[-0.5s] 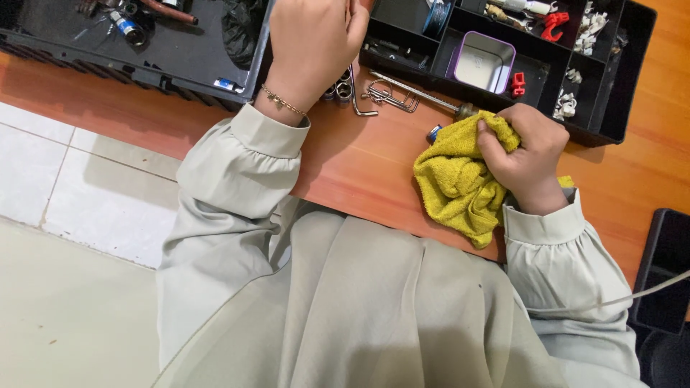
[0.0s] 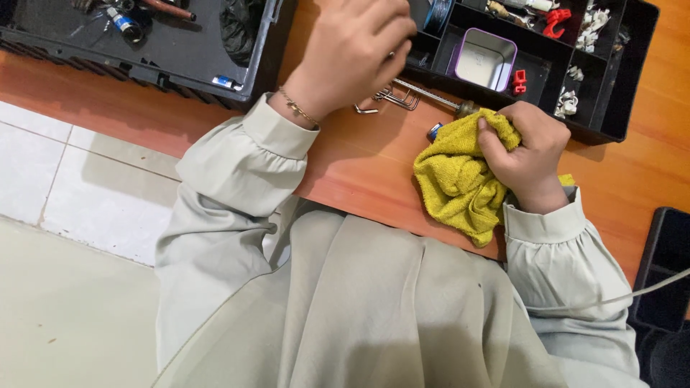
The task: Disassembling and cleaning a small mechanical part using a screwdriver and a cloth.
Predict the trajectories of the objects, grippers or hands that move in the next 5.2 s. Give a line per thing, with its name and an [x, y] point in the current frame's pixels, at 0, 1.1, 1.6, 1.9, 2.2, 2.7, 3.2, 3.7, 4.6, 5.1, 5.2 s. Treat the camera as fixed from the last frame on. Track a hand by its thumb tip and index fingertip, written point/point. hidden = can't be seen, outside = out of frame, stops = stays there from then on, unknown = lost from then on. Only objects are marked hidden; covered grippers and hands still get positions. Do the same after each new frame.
yellow cloth: [461, 176] [463, 178] [462, 179] [455, 188] [453, 190] [455, 193] [454, 193] [454, 193] [454, 188] [464, 181] [465, 181]
small L-shaped metal wrench: [361, 110] hidden [430, 114] [444, 134] [450, 136] [458, 141] [457, 138] [455, 134] [456, 125] [463, 127] [463, 128]
left hand: [394, 45]/[401, 34] [385, 99]/[380, 101] [437, 112]/[428, 98] [449, 133]/[445, 119] [451, 136]/[447, 123] [448, 142]/[453, 130] [451, 139]/[452, 123] [448, 141]/[454, 123] [450, 130]/[449, 115] [443, 171]/[439, 134] [439, 167]/[439, 133]
right hand: [486, 119]/[498, 125] [486, 122]/[499, 128] [482, 126]/[492, 125] [448, 141]/[463, 125] [451, 147]/[458, 132] [458, 150]/[468, 140] [458, 146]/[465, 136] [456, 142]/[463, 134] [454, 135]/[459, 122] [485, 119]/[489, 120] [487, 118]/[490, 119]

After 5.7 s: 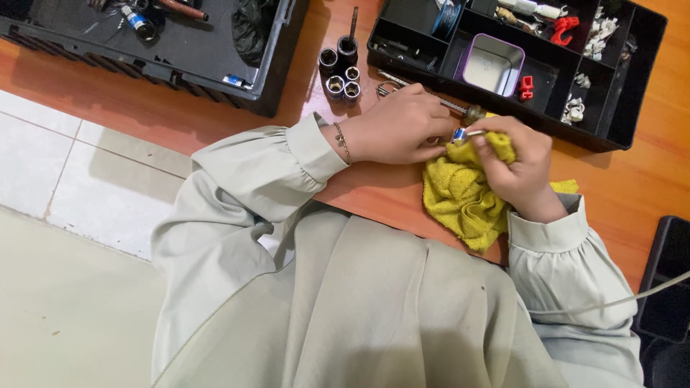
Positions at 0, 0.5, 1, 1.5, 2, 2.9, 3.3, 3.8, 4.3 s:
small L-shaped metal wrench: [474, 133] [453, 143] [456, 145] [453, 146] [451, 142] [454, 139] [454, 141] [456, 141] [454, 134]
left hand: [442, 152]/[451, 133] [443, 158]/[447, 135] [451, 159]/[445, 140] [452, 150]/[447, 136] [448, 142]/[446, 131] [447, 143]/[448, 131] [451, 148]/[450, 132] [455, 147]/[449, 134] [453, 137]/[452, 123]
right hand: [478, 133]/[475, 128] [455, 147]/[458, 136] [459, 152]/[463, 136] [482, 143]/[490, 134] [461, 142]/[470, 131] [461, 146]/[469, 134] [457, 151]/[466, 138] [454, 149]/[465, 137] [456, 155]/[469, 143]

